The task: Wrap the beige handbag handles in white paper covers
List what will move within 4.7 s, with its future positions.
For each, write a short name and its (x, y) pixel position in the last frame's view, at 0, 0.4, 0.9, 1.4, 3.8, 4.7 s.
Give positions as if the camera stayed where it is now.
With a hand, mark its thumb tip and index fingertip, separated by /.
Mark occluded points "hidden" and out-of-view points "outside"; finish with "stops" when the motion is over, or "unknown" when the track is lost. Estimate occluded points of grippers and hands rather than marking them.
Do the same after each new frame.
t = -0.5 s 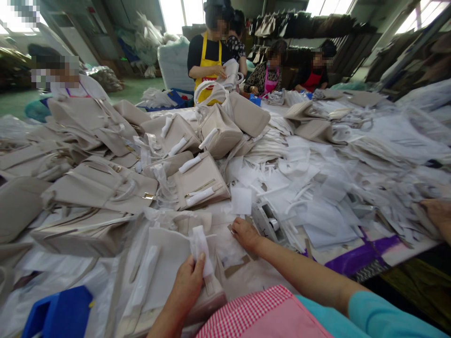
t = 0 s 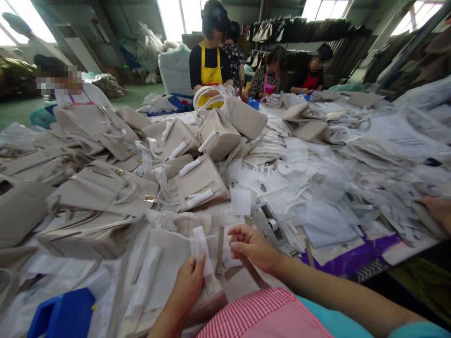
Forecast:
beige handbag: (171, 280) (171, 280) (171, 282) (170, 279) hidden (170, 263)
left hand: (205, 255)/(204, 270) (204, 259)/(206, 273) stops
right hand: (231, 249)/(229, 239) (242, 303)/(245, 304) (222, 256)/(218, 258) (218, 253)/(216, 258) unknown

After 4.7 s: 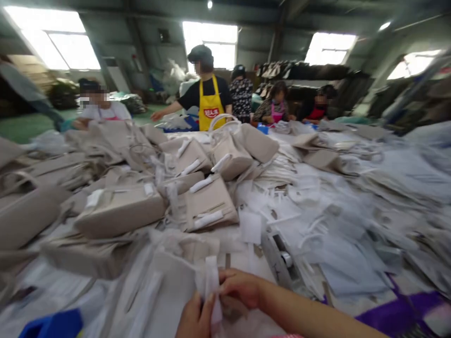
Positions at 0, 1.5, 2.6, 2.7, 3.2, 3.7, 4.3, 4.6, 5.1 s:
beige handbag: (176, 296) (161, 319) (165, 312) (166, 311) (165, 312) (166, 309) stops
white paper cover: (213, 289) (213, 288) (219, 286) (219, 286) (220, 286) (221, 280) (216, 283) (211, 293) (211, 295)
left hand: (212, 293)/(213, 298) (208, 298)/(210, 303) (202, 288)/(205, 299) (201, 288)/(205, 302) (211, 295)/(210, 303) (220, 290)/(214, 302) (215, 290)/(206, 296) (217, 295)/(212, 296) (218, 296)/(215, 302)
right hand: (212, 296)/(202, 297) (213, 302)/(209, 301) (206, 284)/(207, 285) (206, 284)/(207, 285) (207, 284)/(206, 285) (206, 284)/(205, 285) (238, 315)/(221, 297) (213, 296)/(217, 300) (203, 294)/(206, 302)

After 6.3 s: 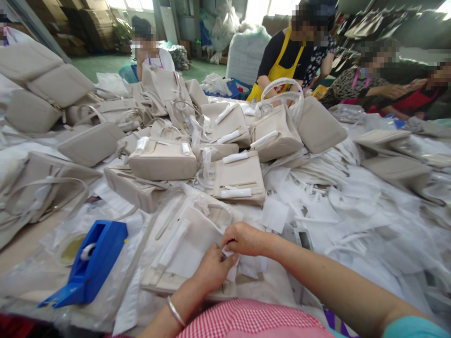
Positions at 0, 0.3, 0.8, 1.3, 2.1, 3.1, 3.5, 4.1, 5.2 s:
beige handbag: (190, 247) (191, 247) (190, 247) (191, 247) (190, 247) (198, 265) (193, 262) (192, 261) (199, 251)
white paper cover: (230, 256) (230, 256) (230, 257) (230, 257) (229, 260) (240, 259) (237, 263) (237, 259) (237, 258)
left hand: (237, 255)/(229, 254) (238, 254)/(232, 256) (236, 253)/(232, 260) (237, 256)/(235, 253) (239, 261)/(233, 264) (239, 261)/(242, 268) (234, 268)/(235, 277) (235, 263)/(235, 272) (236, 265)/(230, 267)
right hand: (227, 250)/(222, 252) (225, 250)/(228, 253) (227, 259)/(234, 257) (225, 256)/(229, 253) (237, 267)/(230, 259) (250, 262)/(248, 255) (236, 263)/(236, 269) (234, 262)/(232, 264) (338, 324)/(341, 335)

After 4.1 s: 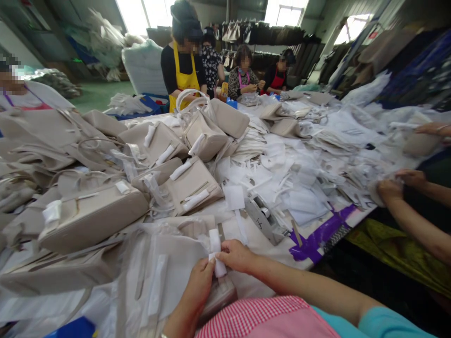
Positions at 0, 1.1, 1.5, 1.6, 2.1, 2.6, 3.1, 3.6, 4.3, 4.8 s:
beige handbag: (180, 286) (182, 273) (185, 286) (182, 291) (179, 289) (180, 289) (181, 287) (181, 290) (182, 286) (181, 282)
right hand: (216, 257)/(217, 260) (293, 240)/(296, 245) (270, 259)/(272, 264) (240, 262)/(242, 268) (216, 258)/(219, 262) (214, 259)/(219, 263) (218, 263)/(222, 264) (227, 253)/(229, 258) (217, 255)/(223, 261) (213, 259)/(222, 261)

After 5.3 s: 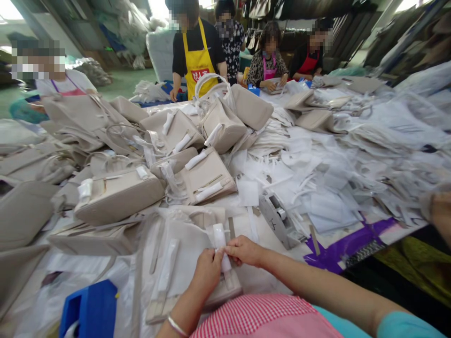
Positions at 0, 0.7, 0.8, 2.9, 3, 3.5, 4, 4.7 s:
beige handbag: (190, 267) (194, 272) (195, 272) (221, 274) (224, 271) (219, 277) (224, 293) (224, 293)
white paper cover: (221, 247) (224, 248) (226, 247) (243, 243) (243, 242) (245, 246) (249, 248) (249, 248)
beige strap in translucent sleeve: (139, 258) (139, 258) (139, 258) (139, 258) (139, 258) (152, 231) (192, 274) (180, 269)
left hand: (222, 247)/(223, 261) (216, 250)/(209, 243) (218, 249)/(207, 239) (178, 261)/(182, 261) (167, 251)/(167, 247) (174, 223)/(171, 223) (194, 226)/(200, 225) (171, 234)/(181, 228)
right hand: (223, 249)/(232, 259) (219, 251)/(217, 243) (223, 251)/(216, 243) (247, 245)/(239, 244) (251, 247)/(246, 243) (252, 265)/(246, 263) (183, 309)/(181, 307) (191, 330)/(188, 324)

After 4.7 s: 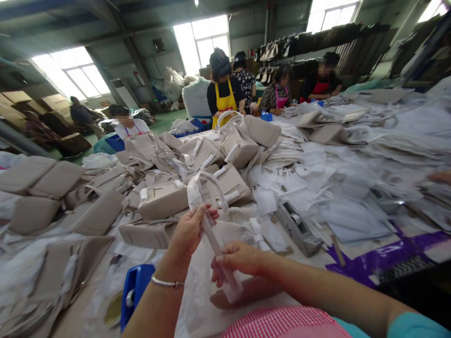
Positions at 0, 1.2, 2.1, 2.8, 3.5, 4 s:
beige strap in translucent sleeve: (209, 230) (227, 223) (224, 215) (227, 218) (226, 219) (229, 216)
left hand: (205, 207)/(210, 208) (228, 239)/(234, 242) (228, 246)/(226, 251) (237, 254)/(234, 258) (235, 255)/(236, 265) (234, 262)/(239, 257)
right hand: (216, 260)/(215, 268) (236, 271)/(235, 283) (241, 254)/(229, 259) (237, 251)/(238, 259) (241, 252)/(236, 253) (237, 249)/(243, 254)

